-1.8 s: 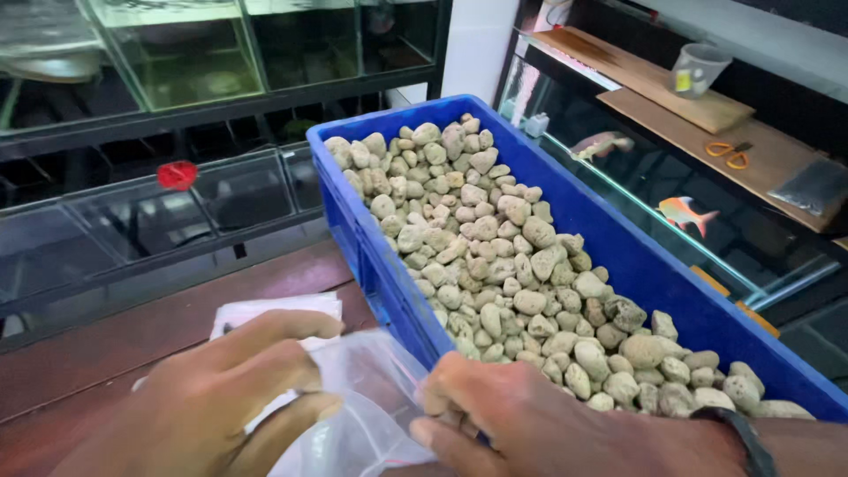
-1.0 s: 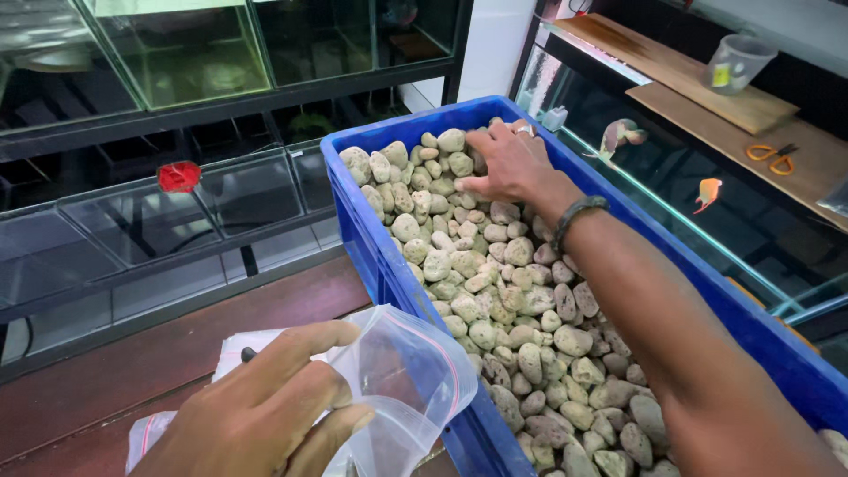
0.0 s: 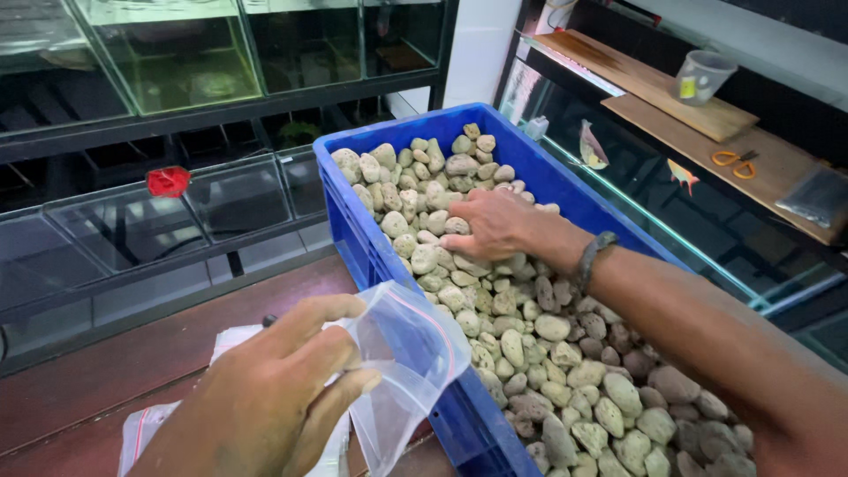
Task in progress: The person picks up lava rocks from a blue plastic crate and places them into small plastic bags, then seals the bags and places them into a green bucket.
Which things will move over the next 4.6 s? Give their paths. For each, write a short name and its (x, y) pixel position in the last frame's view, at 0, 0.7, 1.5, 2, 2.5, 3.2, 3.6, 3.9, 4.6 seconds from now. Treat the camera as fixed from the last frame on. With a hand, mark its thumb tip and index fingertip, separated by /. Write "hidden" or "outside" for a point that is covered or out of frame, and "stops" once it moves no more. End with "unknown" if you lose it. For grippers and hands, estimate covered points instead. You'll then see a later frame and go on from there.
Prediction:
clear zip bag: (404, 371) (417, 375) (435, 369) (410, 413) (416, 414) (411, 382) (399, 376) stops
handful of lava rocks: hidden (481, 275) (521, 248) (467, 289) (437, 315) (377, 431) (361, 435) stops
handful of lava rocks: hidden hidden hidden hidden hidden (384, 194) (362, 176) (371, 189) (417, 212)
left hand: (370, 376)/(340, 384) (391, 378)/(377, 367) (407, 365)/(380, 370) (403, 343)/(380, 351) (418, 355)/(418, 359) (389, 368)/(370, 390) (373, 364)/(358, 384) (371, 363)/(356, 383) (381, 359)/(356, 384)
right hand: (440, 242)/(454, 226) (464, 293)/(488, 286) (504, 283)/(476, 252) (454, 328)/(423, 306) (412, 343)/(398, 343) (374, 222)/(368, 167) (354, 209)/(342, 157) (360, 218)/(341, 181) (410, 238)/(399, 203)

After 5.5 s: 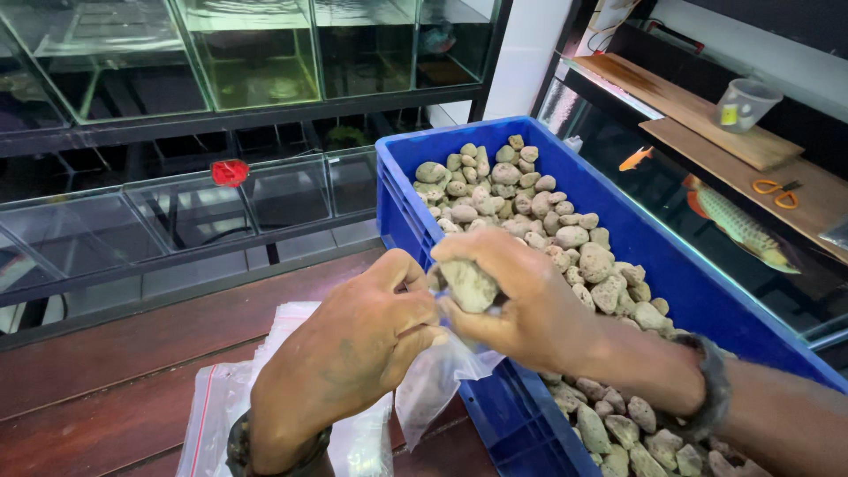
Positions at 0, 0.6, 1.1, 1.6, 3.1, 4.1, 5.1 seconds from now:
clear zip bag: (437, 375) (444, 364) (449, 356) (445, 358) (441, 371) outside outside
handful of lava rocks: (466, 284) (428, 383) hidden hidden hidden hidden hidden
left hand: (431, 327)/(417, 343) (433, 325)/(414, 345) (433, 329)/(405, 352) (432, 330)/(403, 355) (417, 338)/(397, 353) outside outside
right hand: (444, 303)/(439, 259) (461, 342)/(436, 311) (465, 281)/(449, 233) (491, 295)/(490, 273) (535, 320)/(520, 307) outside outside

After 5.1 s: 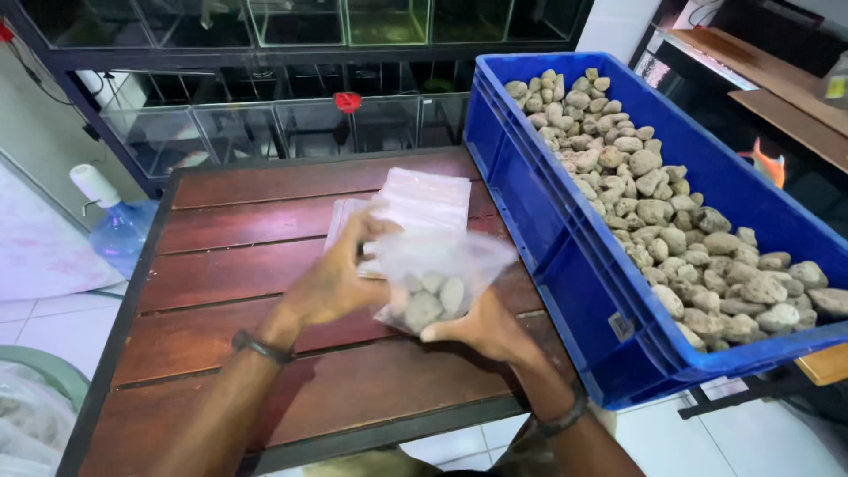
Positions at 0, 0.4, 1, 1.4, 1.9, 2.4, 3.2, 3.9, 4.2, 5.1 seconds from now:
clear zip bag: (437, 281) (435, 259) (439, 282) (439, 277) (436, 279) stops
left hand: (399, 302)/(391, 237) (426, 325)/(406, 276) (432, 331)/(417, 281) (429, 326)/(416, 275) (416, 249)/(419, 246) (430, 245)/(429, 249) (437, 249)/(436, 245) (436, 248)/(436, 245) (434, 250)/(435, 247) (392, 252)/(394, 244)
right hand: (403, 337)/(440, 262) (422, 320)/(432, 273) (417, 323)/(423, 266) (418, 322)/(423, 272) (481, 251)/(479, 244) (459, 248)/(458, 224) (450, 246)/(442, 243) (450, 247)/(445, 244) (451, 246)/(446, 245) (458, 240)/(453, 244)

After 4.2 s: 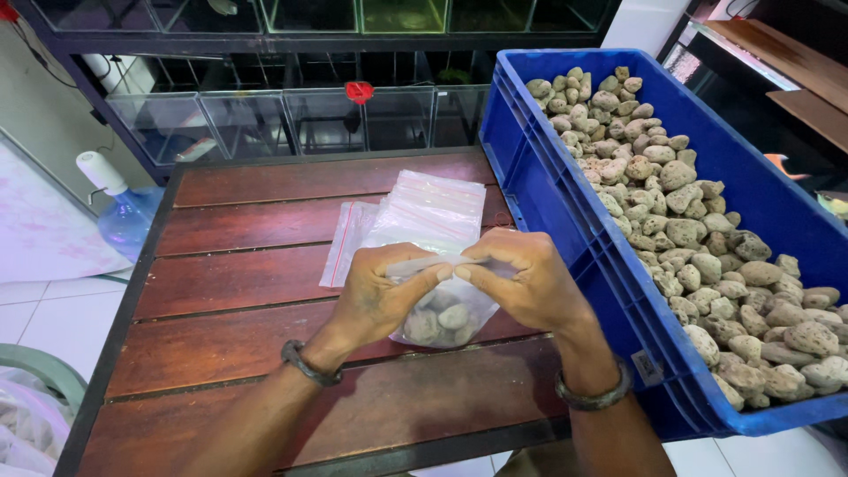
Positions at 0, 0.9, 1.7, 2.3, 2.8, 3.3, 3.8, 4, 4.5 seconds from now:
clear zip bag: (443, 302) (442, 298) (445, 292) (429, 304) (280, 396) outside outside outside outside
left hand: (446, 271)/(447, 268) (401, 270)/(403, 262) (426, 259)/(422, 253) (423, 261)/(418, 252) (311, 358)/(262, 331) outside outside outside outside
right hand: (465, 268)/(460, 267) (472, 262)/(467, 266) (498, 259)/(492, 259) (455, 261)/(447, 255) (325, 277)/(333, 281) outside outside outside outside

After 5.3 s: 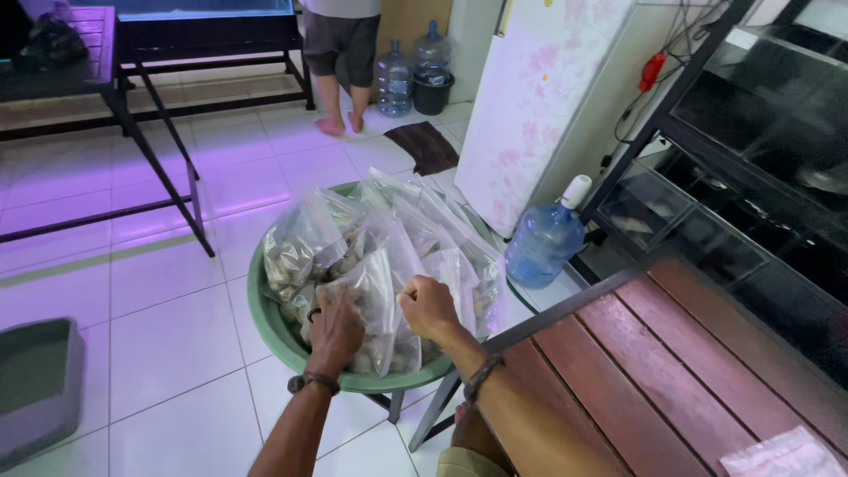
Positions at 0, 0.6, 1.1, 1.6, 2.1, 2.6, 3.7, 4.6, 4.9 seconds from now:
clear zip bag: (364, 302) (399, 323) hidden hidden hidden hidden hidden hidden hidden
left hand: (356, 317)/(342, 287) (662, 409)/(663, 392) outside outside outside outside outside outside outside
right hand: (403, 296)/(403, 301) (655, 395)/(653, 391) outside outside outside outside outside outside outside

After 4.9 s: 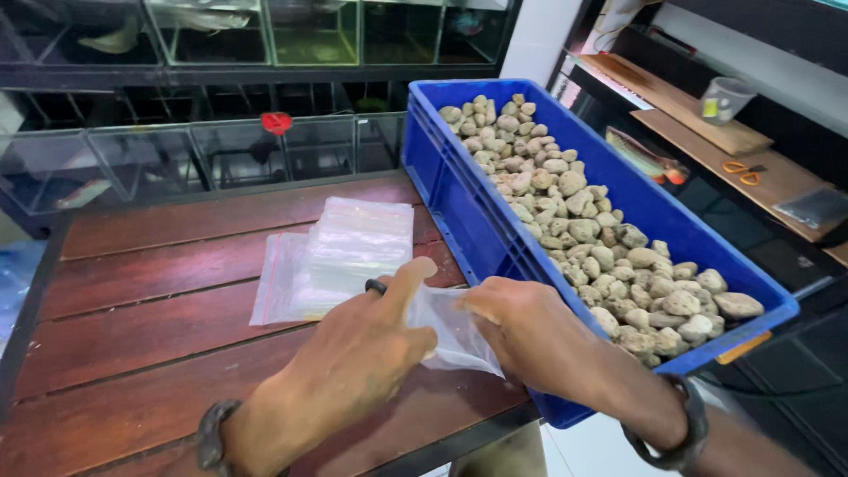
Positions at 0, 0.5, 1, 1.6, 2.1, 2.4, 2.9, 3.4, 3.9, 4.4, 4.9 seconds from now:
clear zip bag: (448, 329) (466, 315) (496, 269) (516, 224) (518, 224) (514, 229) (509, 225) (504, 224) (494, 224) (506, 222) (507, 217)
handful of lava rocks: hidden hidden hidden hidden hidden hidden (595, 143) (550, 142) (523, 183) (485, 246) (484, 241)
left hand: (400, 352)/(395, 353) (434, 324)/(436, 324) (482, 257)/(461, 250) (504, 210)/(479, 210) (503, 215)/(482, 211) (503, 220)/(479, 217) (507, 210)/(478, 210) (506, 193)/(486, 196) (505, 199)/(488, 201) (502, 209)/(477, 210) (501, 208)/(477, 210)
right hand: (477, 317)/(454, 309) (508, 281)/(491, 287) (561, 179)/(559, 206) (508, 259)/(496, 236) (520, 265)/(518, 245) (534, 254)/(518, 227) (569, 133)/(567, 137) (532, 132)/(522, 134) (517, 202)/(501, 192) (546, 213)/(561, 176) (550, 223)/(559, 197)

